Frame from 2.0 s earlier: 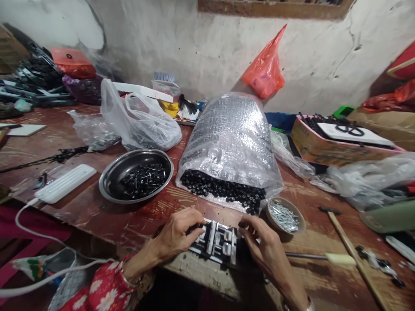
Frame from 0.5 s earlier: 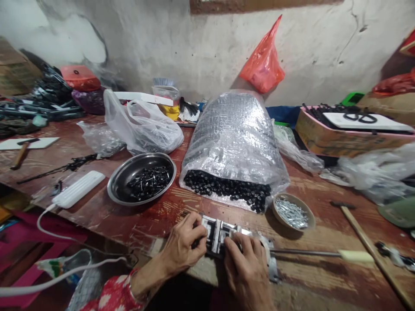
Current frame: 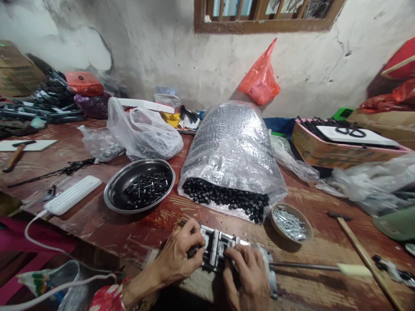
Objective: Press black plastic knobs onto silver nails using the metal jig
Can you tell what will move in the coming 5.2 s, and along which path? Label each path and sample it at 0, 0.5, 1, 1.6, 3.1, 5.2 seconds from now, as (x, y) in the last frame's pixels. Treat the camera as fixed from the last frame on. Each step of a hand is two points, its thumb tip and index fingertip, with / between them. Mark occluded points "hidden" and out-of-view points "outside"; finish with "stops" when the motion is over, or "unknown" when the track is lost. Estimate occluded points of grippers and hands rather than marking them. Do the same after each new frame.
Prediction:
left hand: (199, 249)/(203, 248) (198, 212)/(199, 215) (200, 202)/(202, 200) (202, 232)/(208, 230) (206, 233)/(207, 235) (206, 237)/(206, 232)
right hand: (231, 260)/(225, 253) (236, 228)/(230, 223) (223, 193)/(220, 197) (242, 241)/(238, 234) (229, 243)/(228, 246) (282, 211)/(284, 215)

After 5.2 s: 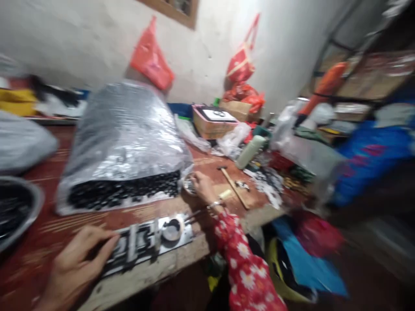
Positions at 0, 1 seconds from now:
left hand: (113, 242)/(114, 236) (102, 237)/(110, 238)
right hand: (187, 178)/(190, 181) (148, 216)/(144, 221)

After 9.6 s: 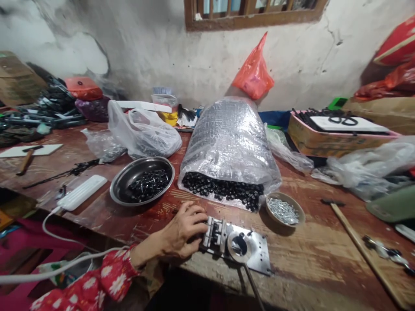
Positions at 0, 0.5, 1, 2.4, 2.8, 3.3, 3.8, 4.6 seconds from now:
left hand: (199, 241)/(207, 233) (202, 235)/(208, 231) (149, 182)/(149, 179) (196, 231)/(197, 229) (197, 233)/(201, 232) (198, 232)/(199, 229) (199, 233)/(200, 231) (201, 214)/(202, 215)

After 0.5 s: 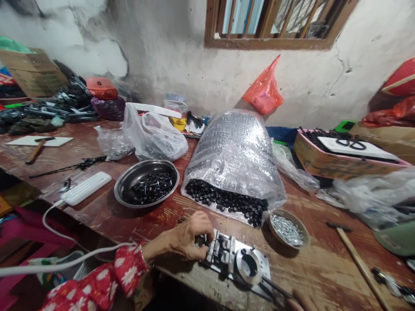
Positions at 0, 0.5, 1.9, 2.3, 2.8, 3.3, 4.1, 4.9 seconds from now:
left hand: (203, 247)/(209, 243) (154, 184)/(155, 181) (197, 241)/(198, 239) (198, 243)/(202, 243) (199, 242)/(200, 240) (200, 244)/(202, 242) (204, 224)/(204, 225) (204, 217)/(206, 215)

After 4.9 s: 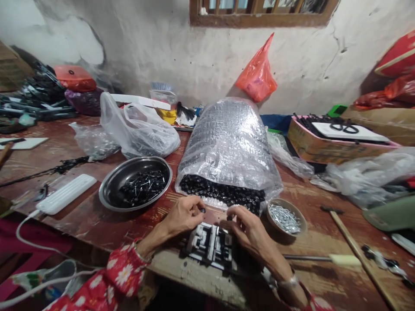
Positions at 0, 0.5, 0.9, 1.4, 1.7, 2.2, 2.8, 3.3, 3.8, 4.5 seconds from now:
small black plastic knob: (202, 210) (199, 230) (198, 230) hidden hidden hidden hidden hidden hidden hidden
small black plastic knob: (230, 218) (224, 237) (225, 237) hidden hidden hidden hidden hidden hidden hidden
silver nail: hidden hidden hidden hidden hidden hidden hidden (283, 208) (224, 233) hidden
left hand: (200, 213)/(203, 211) (198, 232)/(205, 230) (199, 232)/(204, 230) (200, 230)/(205, 228) (200, 229)/(204, 228) (199, 228)/(204, 228) (199, 229)/(204, 227) (198, 229)/(204, 227) (220, 237)/(223, 238) (203, 246)/(214, 248)
right hand: (232, 220)/(227, 220) (228, 237)/(223, 241) (227, 239)/(225, 241) (256, 218)/(249, 214) (283, 216)/(278, 212) (282, 212)/(276, 212) (277, 211)/(273, 215) (284, 205)/(282, 212) (229, 228)/(229, 237) (215, 232)/(212, 235)

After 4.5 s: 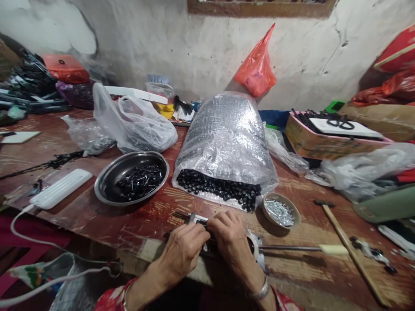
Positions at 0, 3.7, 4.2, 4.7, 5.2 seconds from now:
metal jig lever with cream handle: (303, 248) hidden hidden (318, 269) (303, 248)
left hand: (200, 238)/(210, 240) (196, 239)/(203, 238) (167, 189)/(170, 190) (180, 186)/(179, 186) (202, 189)/(204, 189)

